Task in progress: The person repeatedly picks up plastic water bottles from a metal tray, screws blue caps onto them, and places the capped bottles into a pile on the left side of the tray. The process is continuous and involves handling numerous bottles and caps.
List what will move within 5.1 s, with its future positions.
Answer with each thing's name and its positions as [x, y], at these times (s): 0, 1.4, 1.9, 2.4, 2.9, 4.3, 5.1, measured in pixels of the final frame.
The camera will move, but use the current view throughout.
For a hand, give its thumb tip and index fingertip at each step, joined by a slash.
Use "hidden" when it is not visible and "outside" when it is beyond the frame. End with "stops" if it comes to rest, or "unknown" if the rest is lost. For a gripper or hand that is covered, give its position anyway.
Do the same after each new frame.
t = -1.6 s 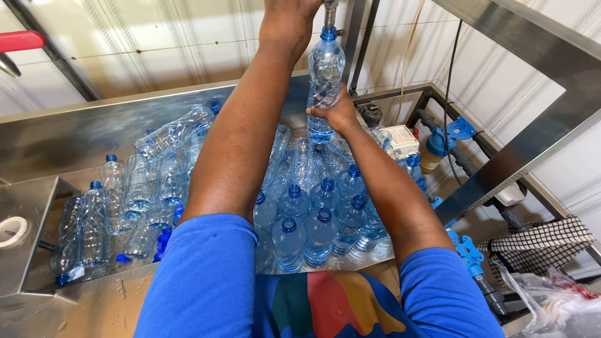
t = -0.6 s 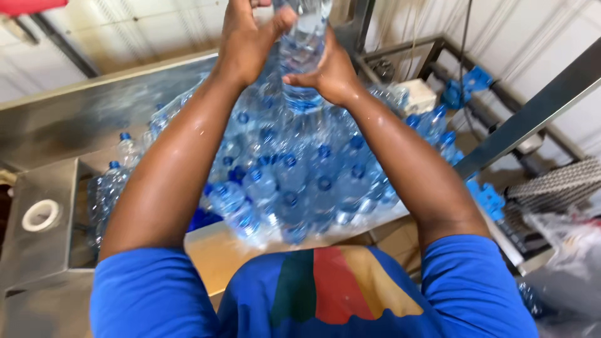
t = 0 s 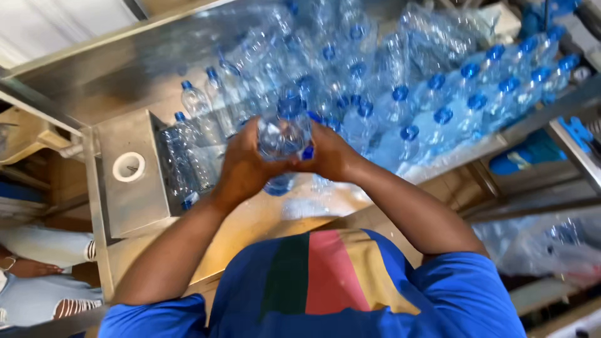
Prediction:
filled clear water bottle: [284, 141] [326, 186] [361, 175] stops
empty clear plastic bottle: [193, 152] [184, 148] [189, 166] [193, 165] [248, 77] [308, 84] [321, 72]
empty clear plastic bottle: hidden [243, 157] [236, 153] [244, 152] [447, 7] [409, 35] [409, 35]
left hand: [314, 168]/[278, 125] [212, 163]/[176, 171] [207, 173]/[181, 189] [202, 172]/[204, 173] [256, 139]/[250, 108] [252, 56]/[267, 47] [362, 88]/[381, 74]
right hand: [282, 174]/[291, 133] [301, 191]/[299, 180] [202, 181]/[223, 154] [230, 171]/[262, 153] [427, 55]/[481, 2] [386, 72]/[409, 47] [420, 121]/[413, 82]

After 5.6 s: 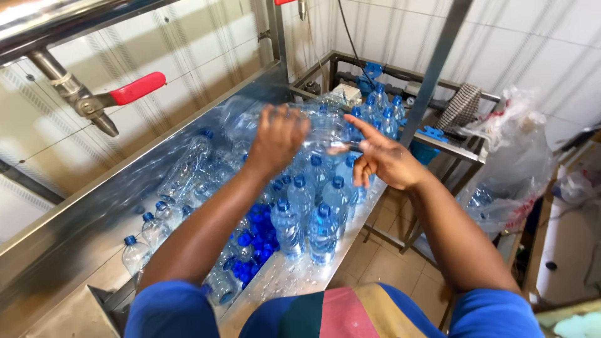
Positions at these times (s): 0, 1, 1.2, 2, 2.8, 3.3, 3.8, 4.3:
filled clear water bottle: [322, 235] [322, 235] [322, 235] [322, 235] [322, 235] [325, 233] [325, 239] [253, 271]
empty clear plastic bottle: [282, 129] [296, 130] hidden hidden hidden hidden hidden hidden
blue bottle cap: hidden hidden hidden hidden [310, 260] [327, 205] hidden hidden
left hand: [310, 134]/[314, 122] [247, 213]/[244, 212] [262, 274]/[262, 269] [266, 279]/[262, 275] [282, 308]/[277, 286] [287, 308]/[277, 277] [271, 284]/[260, 264] [205, 266]/[243, 260]
right hand: [361, 150]/[347, 119] [345, 228]/[333, 233] [284, 282]/[271, 282] [264, 290]/[260, 279] [307, 273]/[308, 253] [322, 204]/[334, 190] [327, 226]/[333, 213] [292, 247]/[287, 248]

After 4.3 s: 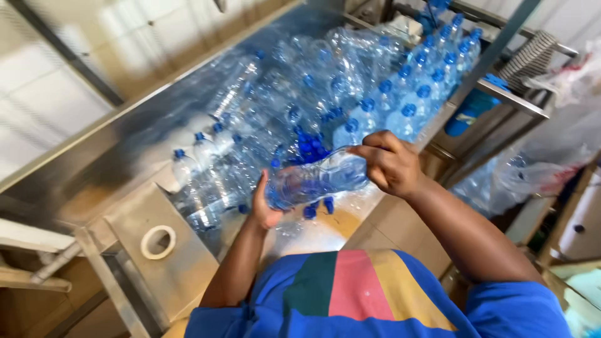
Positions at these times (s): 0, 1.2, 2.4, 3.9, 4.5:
filled clear water bottle: [317, 179] [243, 188] [154, 146] [158, 143] [158, 143]
filled clear water bottle: [347, 137] [347, 137] [347, 137] [344, 159] [297, 154]
empty clear plastic bottle: hidden hidden hidden [304, 148] [283, 135]
blue bottle cap: hidden [294, 162] [125, 123] [130, 115] [130, 115]
left hand: [264, 174]/[297, 176] [208, 230]/[195, 196] [175, 126]/[125, 130] [315, 148]/[296, 139] [254, 161]/[244, 146]
right hand: [367, 155]/[360, 157] [293, 128]/[298, 148] [304, 225]/[307, 227] [346, 137]/[347, 137] [359, 125]/[351, 127]

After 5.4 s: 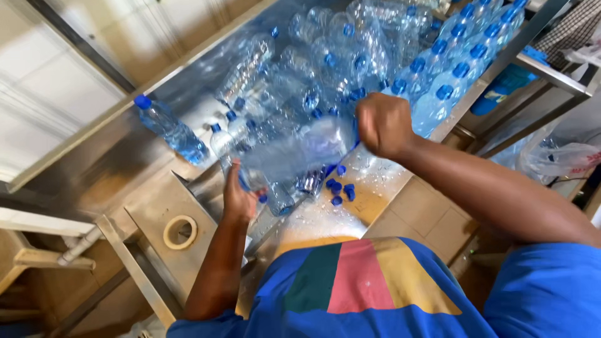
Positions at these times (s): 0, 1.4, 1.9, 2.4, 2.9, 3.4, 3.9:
filled clear water bottle: [296, 155] [141, 136] [149, 145] stops
filled clear water bottle: [394, 91] [394, 91] [383, 118] [342, 143] [324, 136] [323, 155] [332, 165]
blue bottle cap: [358, 134] [105, 115] [113, 123] stops
blue bottle cap: hidden hidden hidden hidden [386, 116] [394, 135] hidden
left hand: [240, 163]/[248, 167] [147, 116]/[87, 112] [157, 127]/[89, 132] [284, 139]/[304, 150] [255, 144]/[265, 132] [278, 179]/[259, 153] [272, 157]/[278, 160]
right hand: [357, 127]/[361, 129] [347, 174]/[337, 167] [388, 92]/[397, 84] [375, 124]/[362, 120] [384, 132]/[382, 111] [394, 128]/[392, 133] [391, 156]/[406, 152]

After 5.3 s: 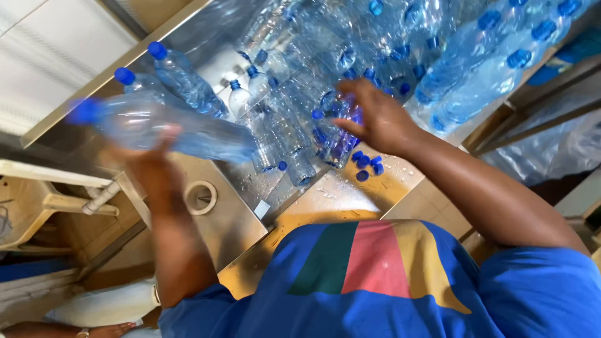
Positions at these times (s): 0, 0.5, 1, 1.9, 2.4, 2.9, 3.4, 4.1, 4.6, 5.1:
filled clear water bottle: [169, 128] [124, 115] [135, 128] stops
filled clear water bottle: [479, 92] [479, 92] [479, 92] [471, 132] [461, 121] [402, 138] [251, 132] [96, 143] [104, 146] [108, 148]
filled clear water bottle: [453, 58] [453, 58] [453, 58] [453, 58] [453, 58] [453, 58] [453, 58] [453, 58] [450, 70] [433, 106]
blue bottle cap: hidden hidden [387, 155] [463, 104] [488, 110] [436, 124] [296, 109] [51, 131] [60, 132] [59, 131]
blue bottle cap: hidden hidden hidden hidden hidden hidden [359, 177] [385, 151] hidden hidden
left hand: [177, 130]/[133, 113] [131, 81]/[44, 86] [142, 108]/[65, 111] [445, 172]/[444, 94] [427, 152]/[425, 101] [382, 168]/[384, 114] [261, 149]/[248, 125] [110, 119]/[38, 145] [108, 157]/[48, 163] [369, 150]/[352, 101]
right hand: [335, 129]/[338, 91] [372, 171]/[379, 172] [383, 160]/[376, 148] [452, 125]/[447, 123] [476, 110]/[489, 107] [415, 146]/[425, 116] [350, 168]/[350, 164] [367, 164]/[385, 150] [472, 13]/[478, 4] [417, 88]/[418, 81]

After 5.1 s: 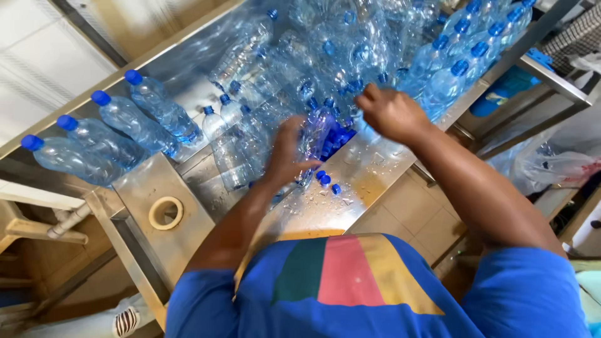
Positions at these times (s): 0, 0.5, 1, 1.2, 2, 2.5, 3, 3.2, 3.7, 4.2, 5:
filled clear water bottle: [371, 124] [327, 142] [308, 154] [295, 155] [1, 184] [38, 187] [80, 183] [64, 184] stops
filled clear water bottle: [441, 92] [441, 92] [441, 92] [441, 92] [441, 92] [441, 92] [431, 102] [425, 106] [372, 150] [316, 178] [228, 171]
blue bottle cap: hidden hidden hidden [316, 140] outside outside hidden hidden hidden outside outside
blue bottle cap: [336, 189] [336, 189] [336, 189] [336, 189] [359, 183] [372, 180] [459, 71] hidden hidden hidden [276, 143]
left hand: [324, 164]/[306, 120] [322, 168]/[311, 132] [306, 185]/[297, 142] [295, 187]/[286, 144] [39, 154]/outside [64, 171]/outside [38, 210]/[43, 192] [130, 170]/[97, 163] [367, 184]/[356, 124] [314, 211]/[311, 160] [241, 185]/[234, 157]
right hand: [360, 110]/[360, 104] [336, 117]/[343, 105] [323, 141]/[314, 125] [312, 159]/[318, 136] [337, 203]/[333, 200] [373, 166]/[366, 175] [458, 64]/[468, 58] [437, 67]/[449, 65] [382, 135]/[368, 129] [335, 173]/[341, 171] [305, 173]/[318, 181]

